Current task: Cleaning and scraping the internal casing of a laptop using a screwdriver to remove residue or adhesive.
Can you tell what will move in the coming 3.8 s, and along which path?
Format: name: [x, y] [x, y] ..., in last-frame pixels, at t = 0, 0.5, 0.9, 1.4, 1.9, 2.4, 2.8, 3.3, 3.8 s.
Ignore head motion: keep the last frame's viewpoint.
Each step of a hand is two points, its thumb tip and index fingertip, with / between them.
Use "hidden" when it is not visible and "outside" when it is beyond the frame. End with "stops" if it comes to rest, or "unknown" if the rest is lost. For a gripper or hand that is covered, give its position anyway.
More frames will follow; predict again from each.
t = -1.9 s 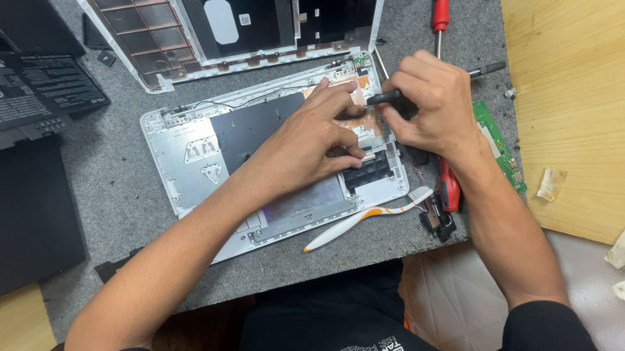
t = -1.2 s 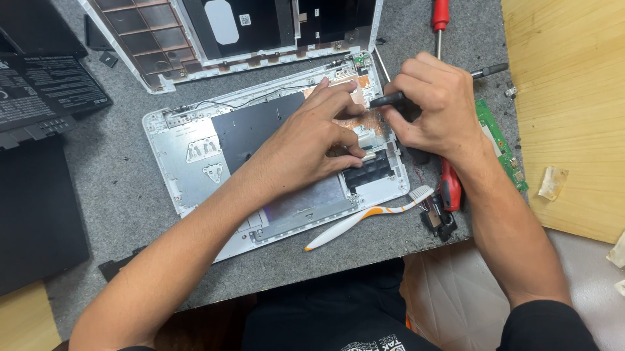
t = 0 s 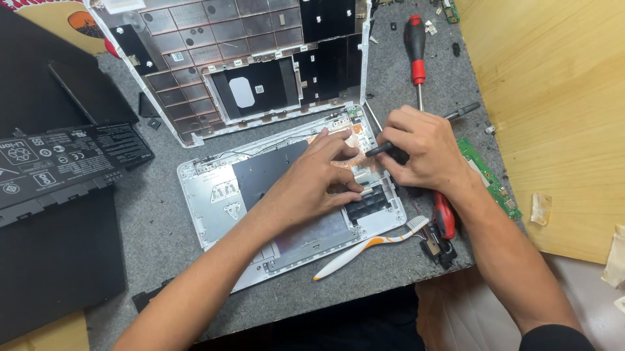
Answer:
slim black precision screwdriver: [420, 132] [418, 130] [413, 135] [410, 135] [414, 133] [405, 138] [407, 137] [399, 141] [396, 143]
left hand: [360, 201]/[356, 193] [360, 202]/[356, 194] [360, 202]/[356, 194] [357, 203]/[353, 139] [352, 199]/[344, 162] [357, 202]/[353, 147] stops
right hand: [378, 150]/[386, 147] [376, 150]/[384, 147] [371, 156]/[380, 152] [367, 156]/[375, 152] [372, 153]/[379, 150] [363, 159]/[368, 154] [364, 158]/[369, 153] [359, 163]/[365, 157] [358, 163]/[363, 158]

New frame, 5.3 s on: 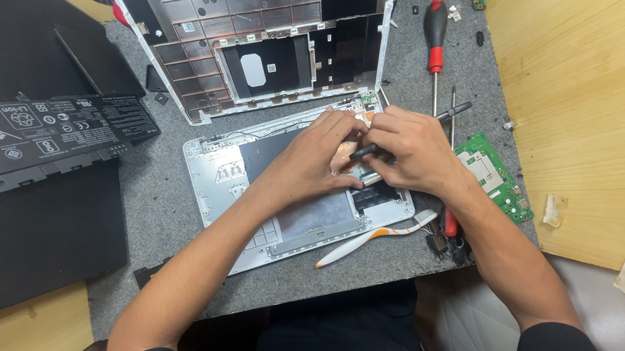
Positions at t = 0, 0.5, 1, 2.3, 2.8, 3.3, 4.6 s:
slim black precision screwdriver: [408, 133] [413, 132] [411, 131] [453, 114] [438, 122] stops
left hand: [363, 189]/[365, 133] [366, 191]/[369, 130] [366, 191]/[369, 130] [371, 177]/[369, 163] [364, 183]/[359, 179] [369, 184]/[365, 177] [372, 185]/[382, 128]
right hand: [365, 154]/[369, 149] [370, 151]/[375, 146] [368, 150]/[374, 146] [401, 124]/[411, 122] [393, 146]/[403, 141] [390, 144]/[404, 141] [395, 153]/[405, 147]

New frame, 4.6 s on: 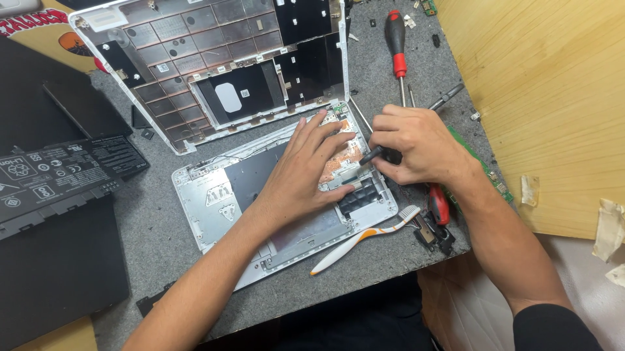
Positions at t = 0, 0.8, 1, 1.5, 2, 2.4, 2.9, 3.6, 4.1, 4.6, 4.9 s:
slim black precision screwdriver: [408, 127] [412, 126] [411, 125] [408, 125] [410, 124] [410, 125] [408, 124] [401, 125] [402, 127] [396, 127] [389, 135]
left hand: [355, 189]/[355, 135] [353, 188]/[355, 133] [355, 189]/[354, 132] [354, 188]/[354, 133] [353, 188]/[353, 133] [354, 190]/[353, 133] [354, 190]/[353, 132] [355, 191]/[352, 130] [354, 190]/[352, 130] [344, 156]/[341, 128] [336, 151]/[332, 147]
right hand: [373, 157]/[381, 150] [377, 157]/[381, 149] [374, 153]/[379, 146] [367, 148]/[374, 141] [371, 147]/[378, 141] [372, 150]/[378, 144] [370, 146]/[376, 139] [363, 148]/[370, 139] [365, 150]/[370, 140] [363, 129]/[357, 122] [360, 138]/[354, 138]

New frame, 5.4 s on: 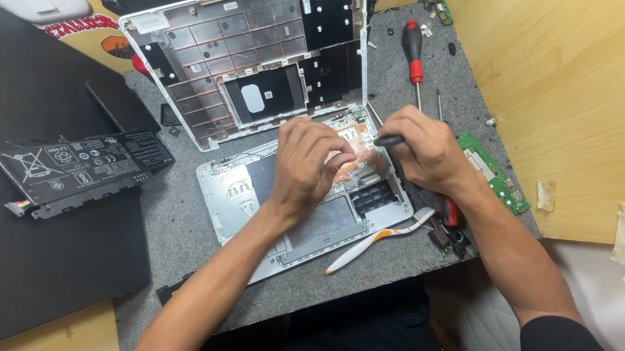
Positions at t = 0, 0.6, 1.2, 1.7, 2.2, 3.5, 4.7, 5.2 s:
slim black precision screwdriver: [402, 138] [428, 131] stops
large screwdriver with black and red handle: [416, 75] [429, 74] stops
left hand: [357, 154]/[347, 150] [370, 180]/[354, 149] [368, 191]/[359, 147] [368, 190]/[358, 146] [366, 190]/[357, 147] [367, 190]/[360, 136] stops
right hand: [385, 135]/[378, 135] [389, 152]/[396, 145] [387, 158]/[394, 151] [387, 156]/[396, 151] stops

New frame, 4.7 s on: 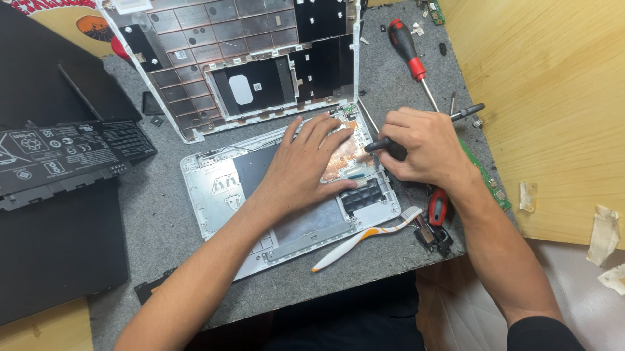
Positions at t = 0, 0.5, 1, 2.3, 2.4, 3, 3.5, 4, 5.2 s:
slim black precision screwdriver: [421, 130] [420, 130] [418, 128] [400, 104] stops
left hand: [356, 187]/[350, 132] [356, 187]/[351, 131] [356, 188]/[353, 132] [354, 189]/[340, 107] [356, 190]/[341, 106] [355, 192]/[341, 103] [352, 190]/[344, 106] stops
right hand: [377, 150]/[386, 145] [377, 149]/[385, 145] [376, 145]/[385, 141] [365, 120]/[366, 110] [364, 120]/[366, 114] [362, 120]/[366, 114] [366, 123]/[371, 120] stops

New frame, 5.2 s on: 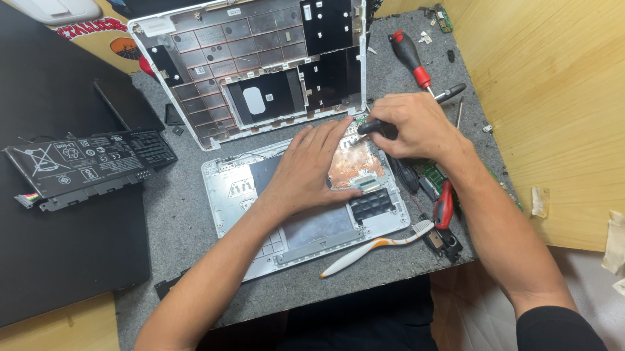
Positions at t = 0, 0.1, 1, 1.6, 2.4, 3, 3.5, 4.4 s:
right hand: [371, 131]/[376, 129] [370, 127]/[375, 125] [370, 128]/[374, 126] [372, 130]/[373, 125] [382, 129]/[382, 124] [384, 123]/[379, 121] [380, 130]/[375, 129] [378, 129]/[373, 125]

